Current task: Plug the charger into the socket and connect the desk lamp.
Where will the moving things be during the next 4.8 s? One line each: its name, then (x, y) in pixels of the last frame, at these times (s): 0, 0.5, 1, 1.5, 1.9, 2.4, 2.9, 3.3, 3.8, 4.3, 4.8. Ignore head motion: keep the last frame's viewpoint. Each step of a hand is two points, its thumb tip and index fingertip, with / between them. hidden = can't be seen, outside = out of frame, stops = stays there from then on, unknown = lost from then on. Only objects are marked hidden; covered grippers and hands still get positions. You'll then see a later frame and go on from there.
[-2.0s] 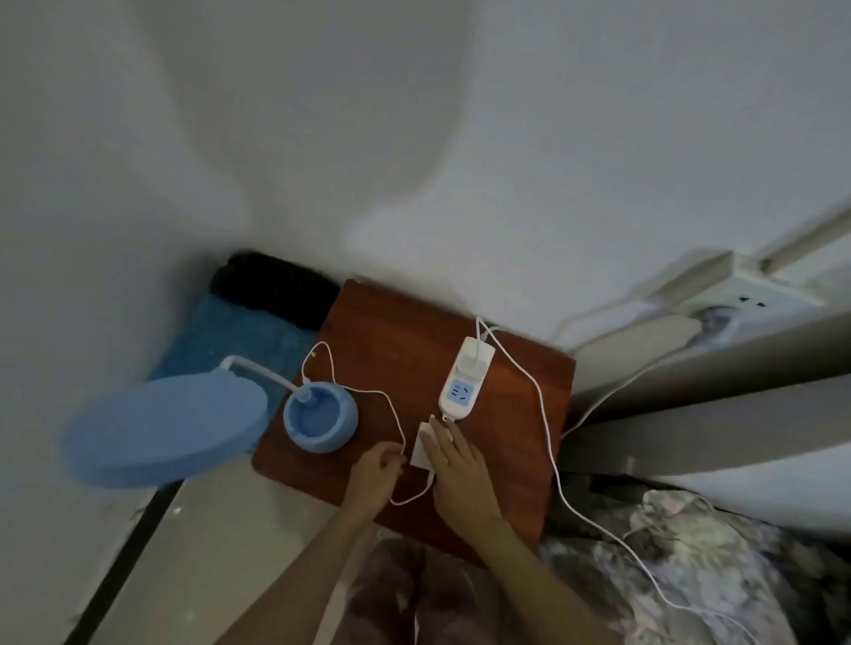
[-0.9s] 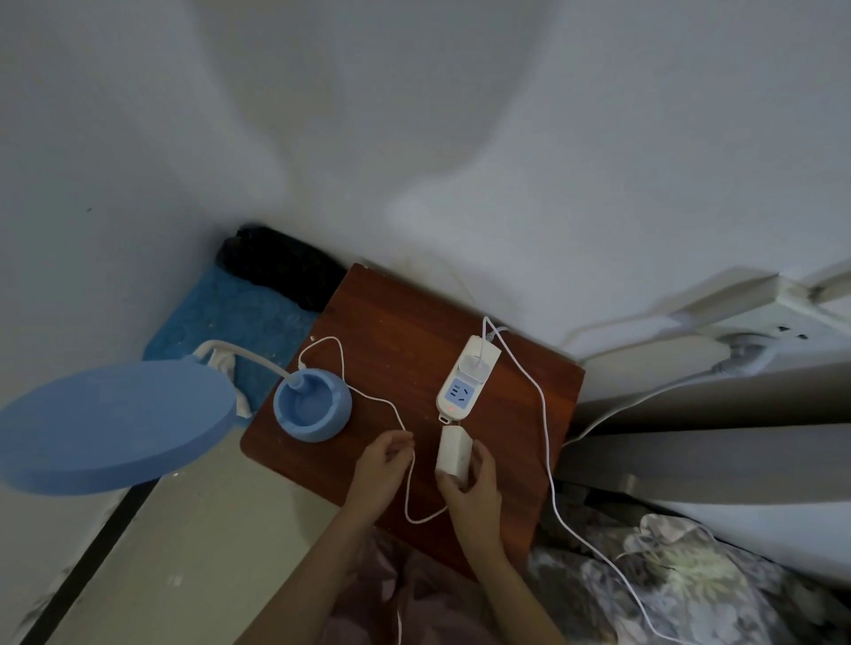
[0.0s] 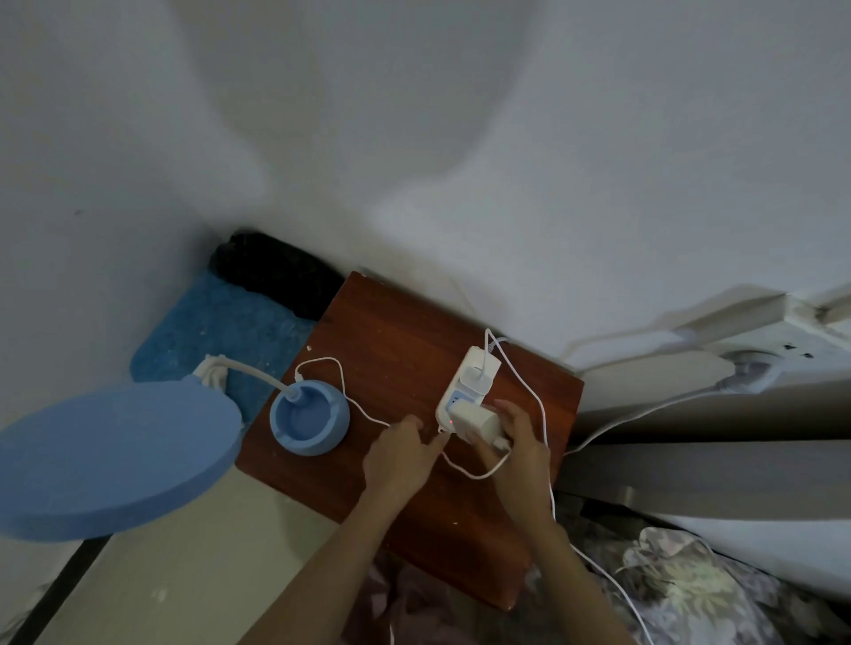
white charger with cable: (475, 422) (478, 405) (482, 408) (470, 401) (459, 397) (467, 398) (468, 394) (469, 391) (475, 403) stops
left hand: (443, 428)/(420, 427) (419, 402)/(430, 390) (454, 434)/(452, 401) (460, 448)/(445, 402) (458, 450)/(447, 404) (439, 431)/(450, 382) (438, 429)/(453, 382) (430, 434)/(448, 378) (366, 480)/(374, 433) (325, 444)/(296, 419) (332, 435)/(285, 398)
right hand: (471, 434)/(488, 400) (481, 423)/(490, 393) (490, 434)/(497, 403) (485, 424)/(488, 394) (468, 430)/(465, 392) (465, 415)/(469, 386) (470, 418)/(474, 394) (468, 419)/(470, 392) (489, 485)/(479, 462) (364, 425)/(350, 382) (356, 425)/(336, 380)

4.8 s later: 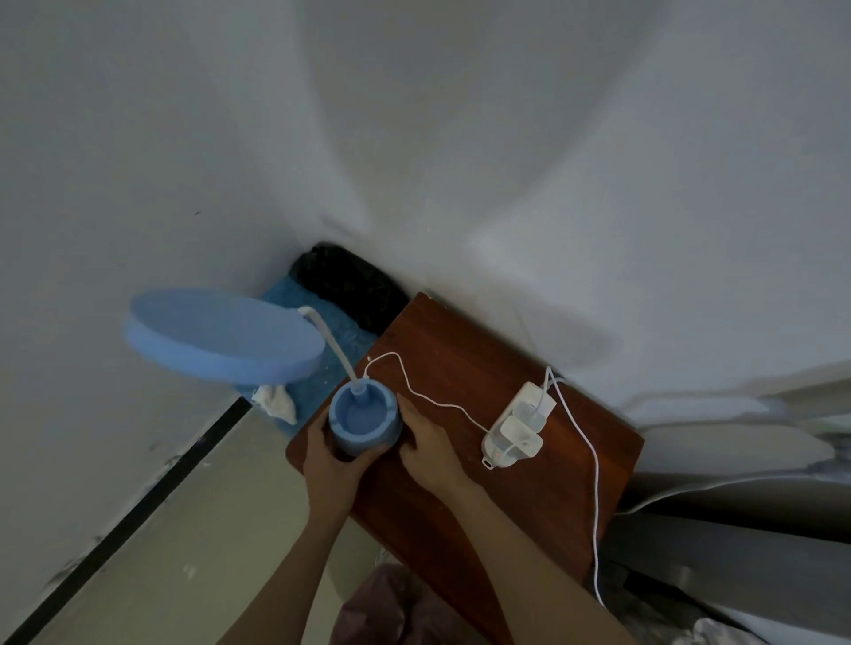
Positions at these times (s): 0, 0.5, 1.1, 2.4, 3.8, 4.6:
blue gooseneck desk lamp: (364, 418) (409, 428) (495, 465) hidden (502, 544) (445, 554)
left hand: (382, 446)/(344, 402) (380, 543)/(371, 376) unknown
right hand: (405, 440)/(393, 393) (380, 522)/(464, 382) (412, 529)/(575, 526) unknown

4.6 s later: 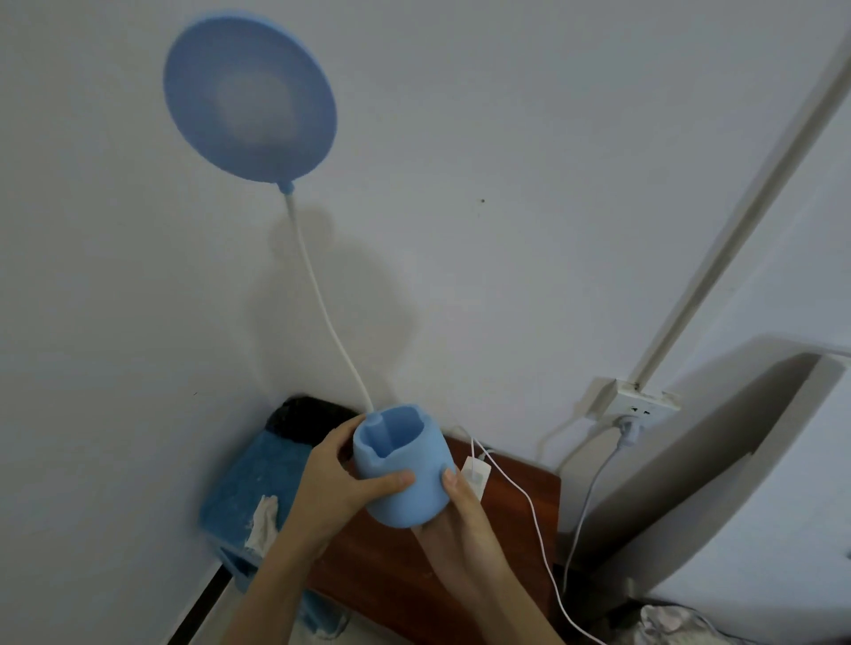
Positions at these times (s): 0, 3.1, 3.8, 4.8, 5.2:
blue gooseneck desk lamp: (403, 465) hidden (401, 550) stops

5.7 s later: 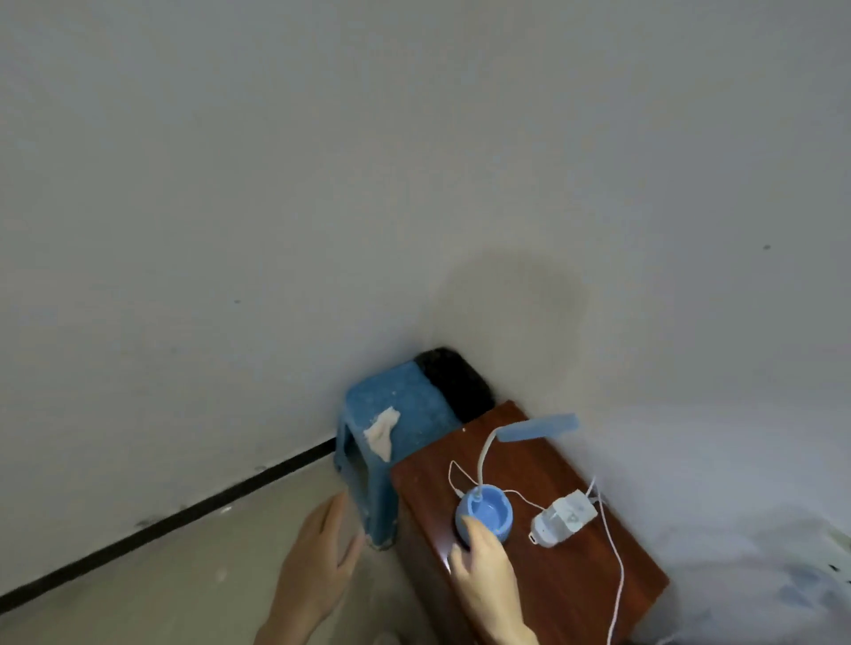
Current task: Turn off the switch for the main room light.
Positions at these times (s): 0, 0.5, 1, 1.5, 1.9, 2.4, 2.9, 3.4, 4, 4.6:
left hand: (366, 526)/(345, 486) outside outside unknown
right hand: (452, 546)/(456, 515) outside outside outside outside outside unknown

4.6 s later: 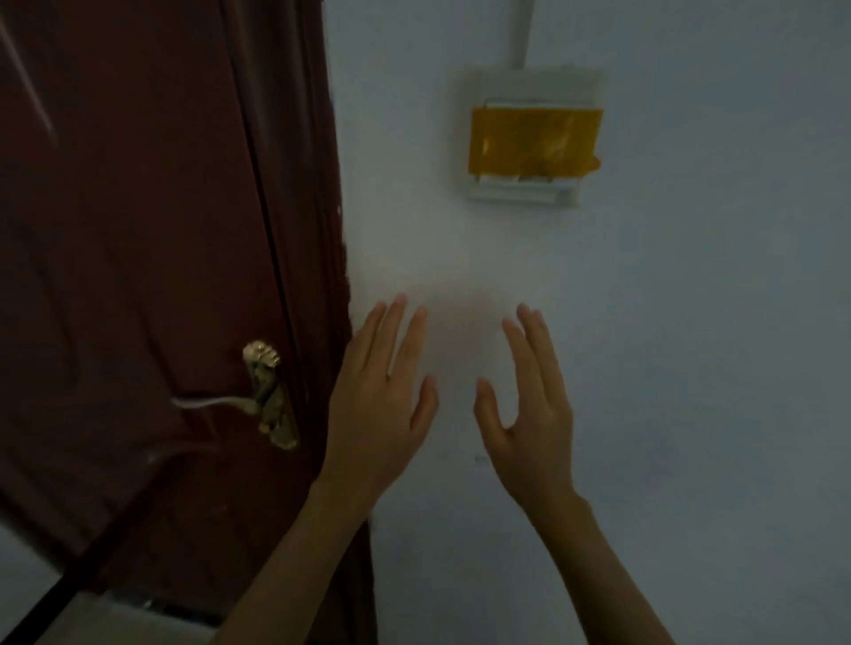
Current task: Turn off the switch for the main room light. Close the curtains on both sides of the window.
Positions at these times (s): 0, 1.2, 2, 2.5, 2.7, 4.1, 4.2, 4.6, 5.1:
right hand: (484, 372)/(510, 320) outside outside unknown

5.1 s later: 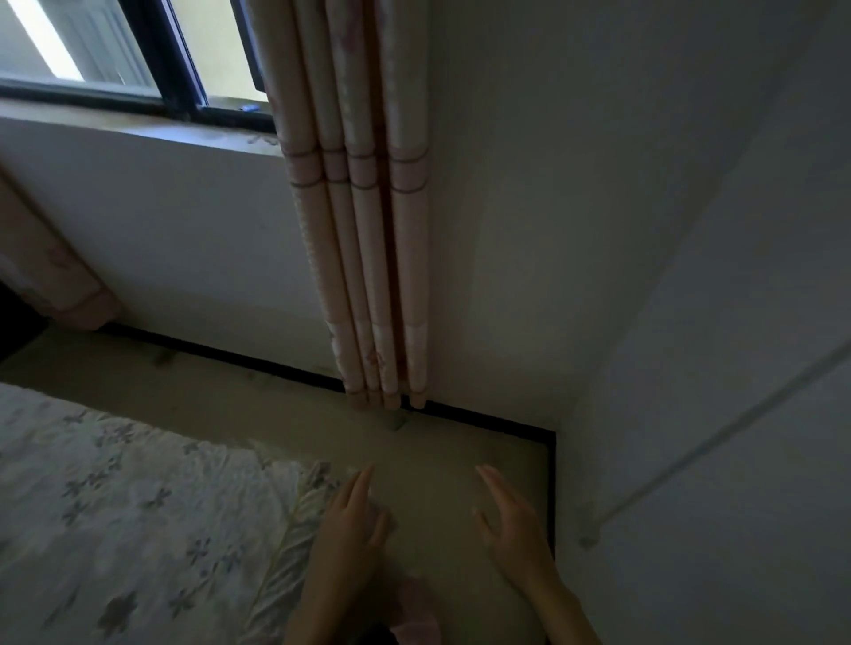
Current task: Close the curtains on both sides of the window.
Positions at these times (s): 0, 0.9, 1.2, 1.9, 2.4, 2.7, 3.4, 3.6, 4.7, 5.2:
pink floral curtain: (362, 193) (362, 193) (362, 193) (362, 193) outside outside outside outside outside hidden
left hand: (392, 501)/(371, 465) (332, 278)/(312, 279) (306, 187)/(289, 167) outside outside outside outside outside outside unknown
right hand: (469, 505)/(475, 463) (354, 267)/(342, 246) (312, 171)/(302, 140) outside outside outside outside outside outside unknown

